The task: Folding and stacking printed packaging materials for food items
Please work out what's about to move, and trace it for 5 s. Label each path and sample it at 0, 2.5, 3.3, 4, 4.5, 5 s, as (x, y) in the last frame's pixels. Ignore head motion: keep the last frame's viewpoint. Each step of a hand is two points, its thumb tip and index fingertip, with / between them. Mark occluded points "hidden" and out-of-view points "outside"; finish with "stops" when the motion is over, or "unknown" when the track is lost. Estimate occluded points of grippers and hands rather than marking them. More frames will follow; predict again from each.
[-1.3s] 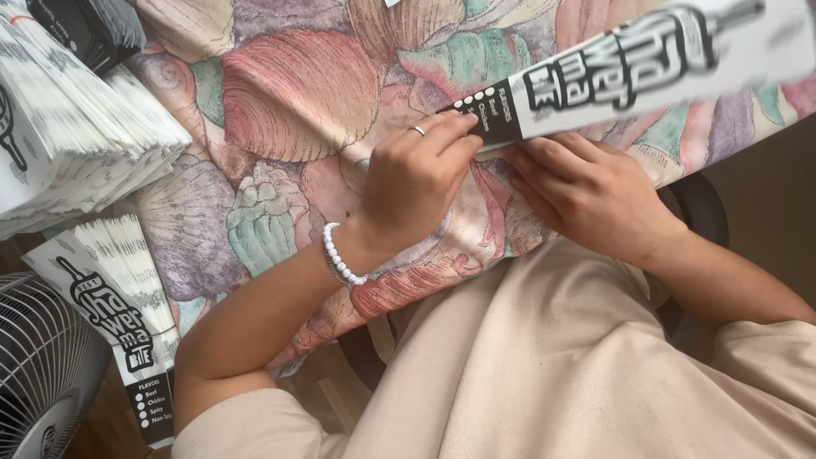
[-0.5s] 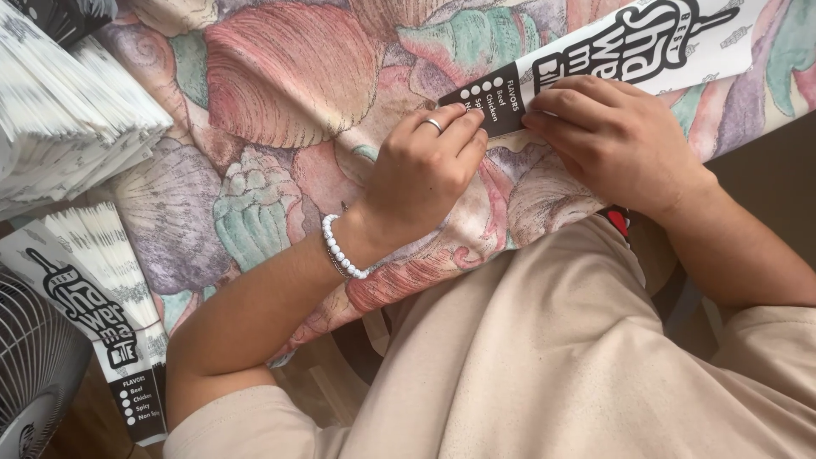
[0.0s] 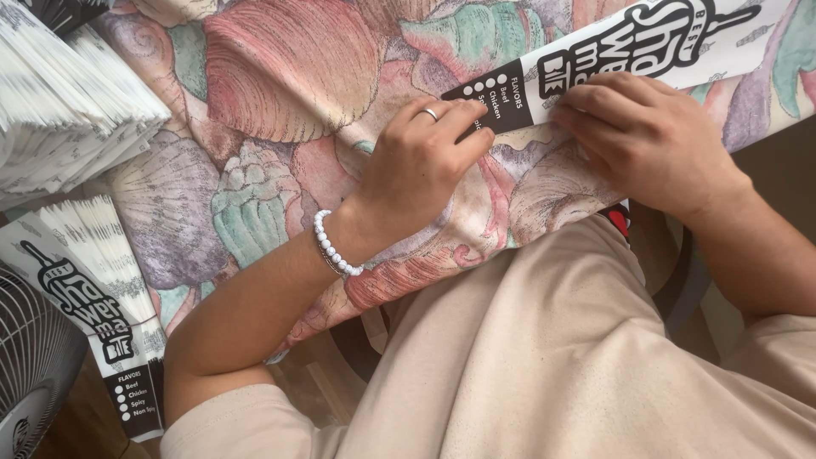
left hand: (464, 130)/(478, 138) (467, 147)/(535, 116) (460, 144)/(507, 123) (460, 138)/(514, 106) (476, 138)/(549, 108) (478, 143)/(553, 114)
right hand: (569, 121)/(554, 112) (696, 27)/outside (720, 89)/(676, 84) (714, 82)/(690, 88) (563, 55)/(536, 45) (669, 72)/(675, 73)

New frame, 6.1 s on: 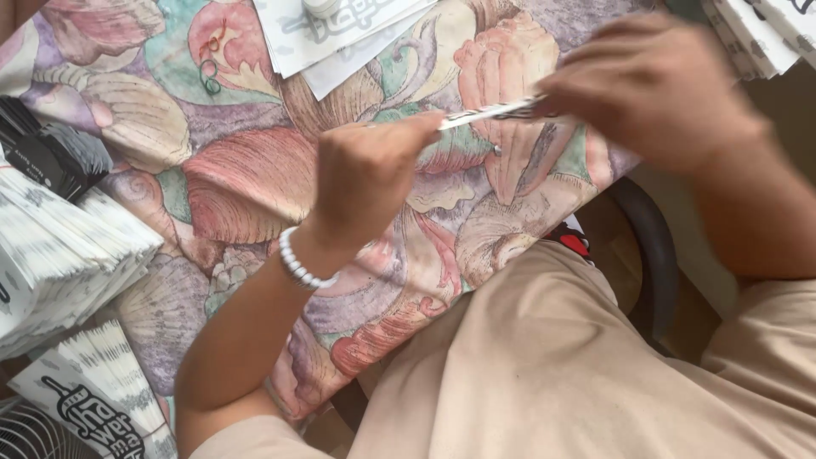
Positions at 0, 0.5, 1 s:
printed shawarma paper wrapper: (504, 110) (525, 93) hidden
left hand: (444, 130)/(443, 127) (501, 122)/(493, 112) (315, 29)/(302, 10)
right hand: (543, 99)/(548, 91) (524, 102)/(547, 92) (620, 38)/(616, 23)

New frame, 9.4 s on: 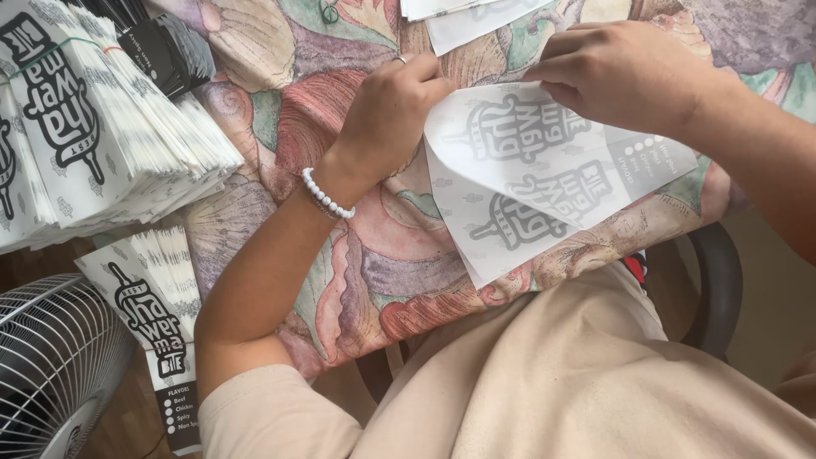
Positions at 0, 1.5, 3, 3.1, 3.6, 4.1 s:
printed shawarma paper wrapper: (548, 172) (560, 170) (569, 172) (567, 171) (547, 172) (554, 171)
left hand: (445, 91)/(445, 96) (456, 126)/(481, 90) (473, 133)/(519, 89) (472, 131)/(513, 91) (425, 139)/(444, 99) (432, 136)/(486, 91)
right hand: (545, 79)/(530, 83) (623, 70)/(582, 71) (682, 81)/(656, 74) (655, 82)/(635, 87) (646, 98)/(626, 96) (567, 105)/(560, 99)

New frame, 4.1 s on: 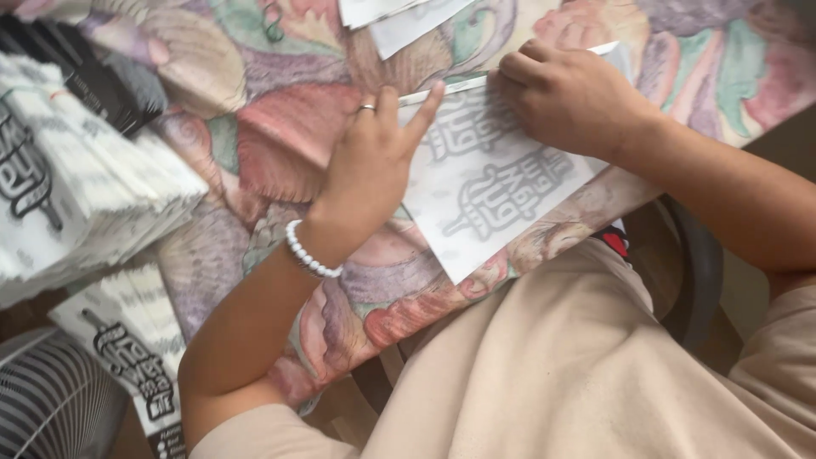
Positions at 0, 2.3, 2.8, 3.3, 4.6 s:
printed shawarma paper wrapper: (513, 156) (546, 38) (551, 72) (555, 97) (570, 111)
left hand: (389, 137)/(434, 87) (488, 67)/(494, 68) (446, 60)/(450, 13) (423, 78)/(433, 73) (452, 166)/(457, 166)

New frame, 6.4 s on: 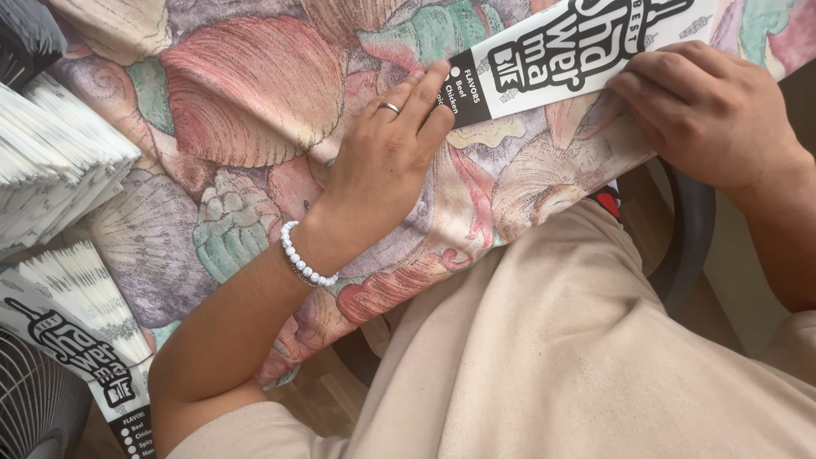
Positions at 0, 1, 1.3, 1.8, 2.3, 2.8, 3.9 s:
left hand: (418, 129)/(442, 122) (437, 130)/(466, 121) (446, 139)/(495, 112) (437, 130)/(452, 135) (420, 130)/(456, 115) (426, 143)/(499, 109) (469, 81)/(448, 66)
right hand: (635, 79)/(618, 80) outside (591, 75)/(571, 80) (665, 70)/(632, 71) (520, 66)/(490, 43) outside/(684, 27) outside

